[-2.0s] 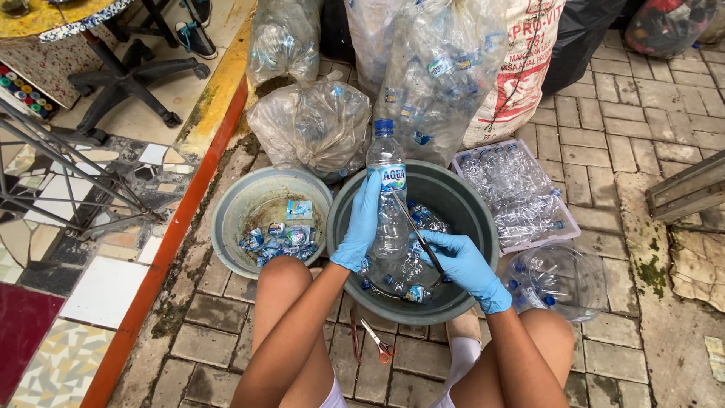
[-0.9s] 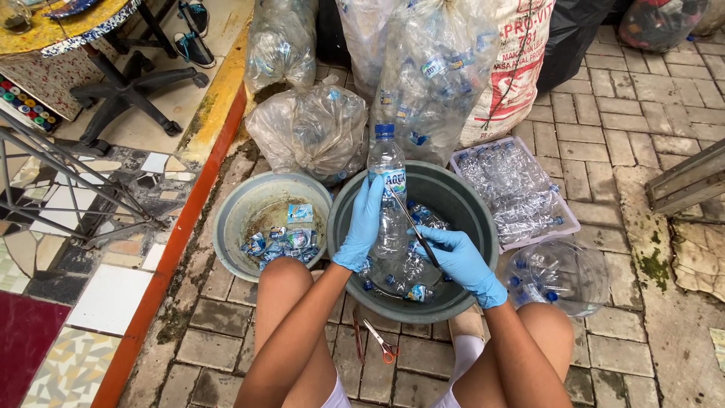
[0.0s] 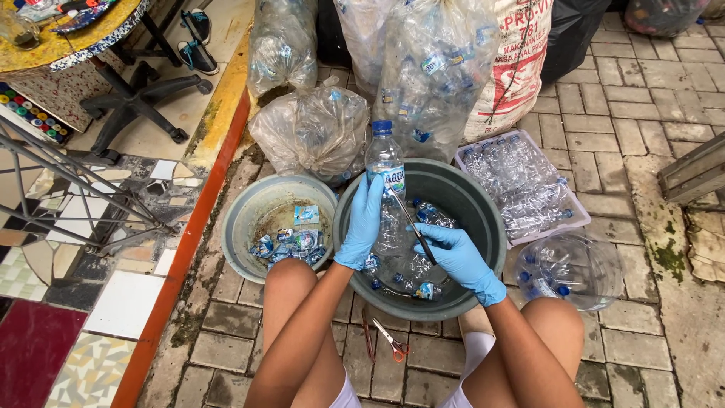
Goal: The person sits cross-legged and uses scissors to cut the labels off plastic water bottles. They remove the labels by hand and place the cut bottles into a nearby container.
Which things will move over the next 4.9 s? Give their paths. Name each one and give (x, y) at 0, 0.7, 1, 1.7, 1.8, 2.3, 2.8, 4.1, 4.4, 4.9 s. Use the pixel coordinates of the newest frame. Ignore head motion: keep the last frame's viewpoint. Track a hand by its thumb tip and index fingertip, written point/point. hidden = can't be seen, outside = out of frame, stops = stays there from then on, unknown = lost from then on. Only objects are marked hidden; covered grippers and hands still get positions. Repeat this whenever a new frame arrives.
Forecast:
slim clear plastic bottle: (386, 198) (389, 198) (389, 197) (370, 201) (350, 194) (329, 200) (318, 206) (276, 222) (275, 224) (272, 239)
black-handled scissors: (417, 231) (418, 231) (423, 237) (424, 236) (421, 250) (426, 362) (411, 345) hidden hidden (418, 362)
small blue Aqua label: (391, 179) (392, 182) (393, 186) (375, 188) (363, 178) (331, 184) (322, 188) (273, 219) (273, 207) (278, 200)
small blue bottle cap: (382, 127) (385, 130) (385, 137) (359, 141) (334, 134) (310, 144) (301, 150) (258, 175) (268, 175) (279, 192)
left hand: (385, 173)/(376, 159) (389, 175)/(377, 162) (391, 187)/(378, 174) (366, 187)/(356, 179) (336, 186)/(334, 177) (309, 190)/(327, 182) (310, 195)/(319, 181) (275, 218)/(284, 212) (272, 213)/(285, 221) (279, 241)/(269, 240)
right hand: (417, 252)/(417, 229) (419, 251)/(420, 227) (420, 256)/(421, 229) (420, 266)/(421, 241) (420, 280)/(421, 256) (440, 380)/(438, 380) (403, 362)/(408, 364) (281, 205)/(278, 202) (274, 195)/(267, 194) (280, 187)/(271, 187)

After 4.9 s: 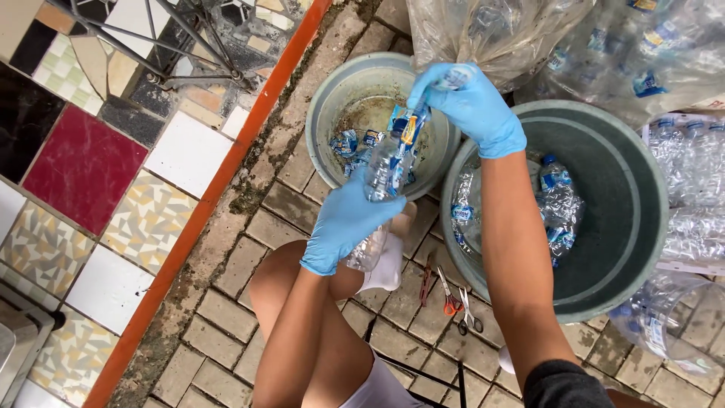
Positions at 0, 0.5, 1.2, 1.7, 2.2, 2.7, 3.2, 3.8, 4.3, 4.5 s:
slim clear plastic bottle: (384, 187) (343, 154) (371, 155) (582, 218) (647, 318) (616, 332) (622, 323) (621, 284) (677, 202) (705, 197)
small blue Aqua label: (412, 126) (411, 88) (403, 156) hidden hidden hidden hidden hidden hidden hidden
small blue bottle cap: (420, 112) (332, 76) (372, 71) (650, 177) (724, 301) outside outside hidden hidden hidden
left hand: (398, 206)/(375, 176) (376, 147)/(340, 140) (412, 164)/(361, 133) (584, 267)/(562, 193) (643, 367)/(636, 296) (630, 358)/(628, 316) (633, 349)/(631, 311) (643, 300)/(629, 259) (594, 242)/(579, 220) (585, 244)/(578, 231)
right hand: (425, 101)/(411, 99) (416, 111)/(415, 117) (396, 152)/(406, 157) (694, 151)/(635, 195) (723, 285)/(701, 329) outside outside/(723, 357) (656, 353)/(625, 324) (659, 256)/(664, 249) (684, 210)/(703, 217)

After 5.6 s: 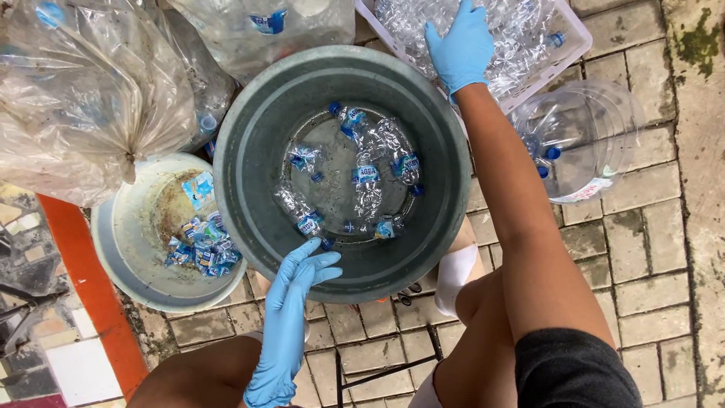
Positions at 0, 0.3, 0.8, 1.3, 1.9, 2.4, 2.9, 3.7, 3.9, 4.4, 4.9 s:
black-handled scissors: (406, 294) (406, 294) (406, 294) (406, 294) (406, 294) (406, 294) (406, 294) hidden hidden hidden (433, 361)
large clear plastic bottle: (399, 153) (399, 153) (399, 153) (399, 153) (413, 158) (363, 172) (248, 394) (240, 364) (234, 344) (214, 383) outside
large blue Aqua label: (406, 167) (406, 167) (406, 167) (406, 167) (414, 175) (360, 193) (211, 372) (235, 334) (233, 326) (211, 373) outside
wide blue bottle cap: (416, 189) (416, 189) (416, 189) (416, 189) (414, 200) hidden hidden hidden hidden (165, 298) outside
left hand: (304, 268)/(320, 241) (305, 266)/(321, 240) (309, 291)/(317, 242) (300, 284)/(300, 251) (292, 279)/(294, 244) (299, 247)/(292, 219) (291, 251)/(290, 224) (305, 286)/(293, 256) (311, 285)/(306, 250) (322, 301)/(311, 251) (239, 336)/(275, 276)
right hand: (430, 21)/outside outside/(463, 5) (370, 134)/(367, 106) (405, 137)/(397, 118) (414, 143)/(419, 132) (386, 117)/(387, 100) (379, 260)/(377, 266) (411, 273)/(422, 266) (412, 268)/(421, 263) (424, 288)/(429, 285) (447, 353)/(441, 344)

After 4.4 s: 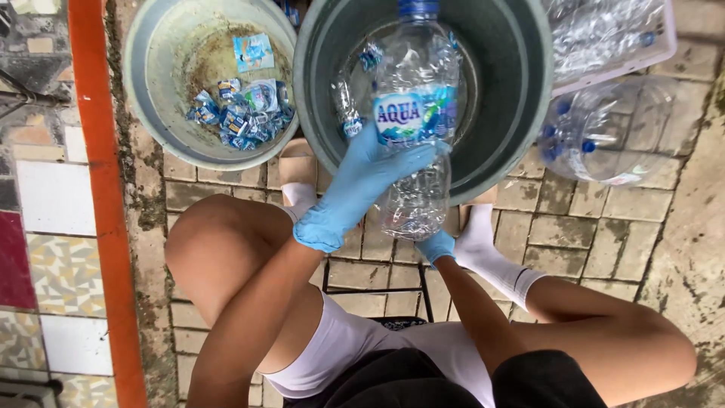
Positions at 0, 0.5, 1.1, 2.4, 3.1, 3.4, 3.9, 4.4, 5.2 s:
black-handled scissors: hidden (451, 271) (453, 196) (463, 192) (466, 192) (465, 189) (465, 187) stops
large clear plastic bottle: (416, 125) (339, 202) (315, 302) (454, 226) (459, 226) (459, 229) (464, 241) (460, 235) (467, 239)
large blue Aqua label: (415, 116) (340, 192) (314, 265) (457, 210) (463, 211) (461, 215) (466, 226) (464, 221) (471, 227)
wide blue bottle cap: (418, 6) (196, 155) hidden (540, 221) (545, 218) (544, 232) (564, 269) (550, 246) (572, 253)
left hand: (422, 158)/(414, 115) (366, 143)/(398, 110) (353, 137)/(365, 98) (432, 149)/(435, 114) (436, 151)/(444, 117) (437, 151)/(445, 118) (440, 157)/(450, 127) stops
right hand: (424, 237)/(429, 236) (448, 286)/(444, 278) (447, 286)/(453, 250) (461, 244)/(463, 227) (468, 250)/(467, 226) stops

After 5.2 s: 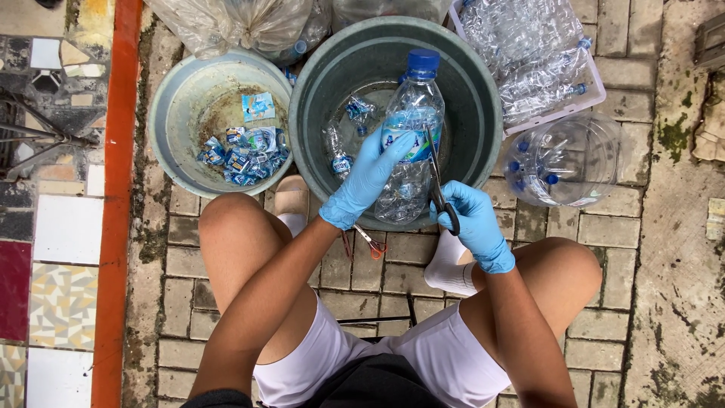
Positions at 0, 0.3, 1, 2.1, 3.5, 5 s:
black-handled scissors: (438, 187) (437, 186) (436, 187) (436, 185) (441, 186) (385, 240)
large clear plastic bottle: (410, 143) (410, 142) (408, 147) (410, 148) (414, 152) (284, 108)
large blue Aqua label: (412, 137) (413, 137) (411, 140) (412, 141) (416, 144) (282, 102)
wide blue bottle cap: (423, 62) (422, 62) (421, 66) (422, 65) (429, 73) (254, 29)
left hand: (408, 140)/(414, 122) (407, 142)/(414, 125) (407, 142)/(415, 126) (408, 142)/(415, 128) (411, 146)/(420, 134) (274, 100)/(289, 93)
right hand: (436, 217)/(437, 207) (435, 217)/(437, 208) (433, 216)/(435, 205) (430, 212)/(434, 206) (437, 217)/(440, 207) (388, 257)/(393, 255)

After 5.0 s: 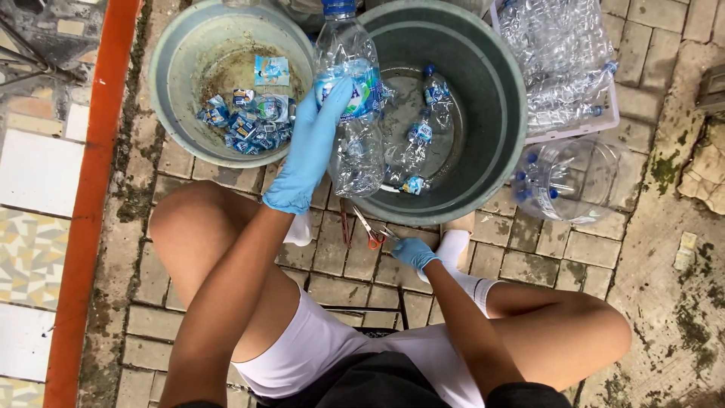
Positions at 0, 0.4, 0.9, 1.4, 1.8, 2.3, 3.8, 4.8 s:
black-handled scissors: (392, 236) (405, 246) stops
large clear plastic bottle: (351, 100) (332, 87) (275, 101) (228, 102) (176, 95) (111, 91) (432, 137) (446, 247)
large blue Aqua label: (350, 92) (330, 78) (269, 93) (228, 77) (245, 33) (272, 103) hidden hidden
wide blue bottle cap: (339, 5) outside outside (175, 6) outside outside (476, 96) hidden
left hand: (345, 90)/(357, 82) (335, 82)/(334, 69) (260, 93)/(246, 59) (232, 97)/(205, 65) (171, 84)/(161, 59) (85, 73)/(87, 59) (435, 159)/(421, 124) (477, 249)/(482, 242)
right hand: (393, 253)/(396, 251) (387, 176)/(383, 173) (294, 69)/(287, 49) (242, 30)/(233, 27) (271, 11)/(260, 16) (284, 93)/(282, 88) (474, 103)/(474, 153) (566, 203)/(563, 205)

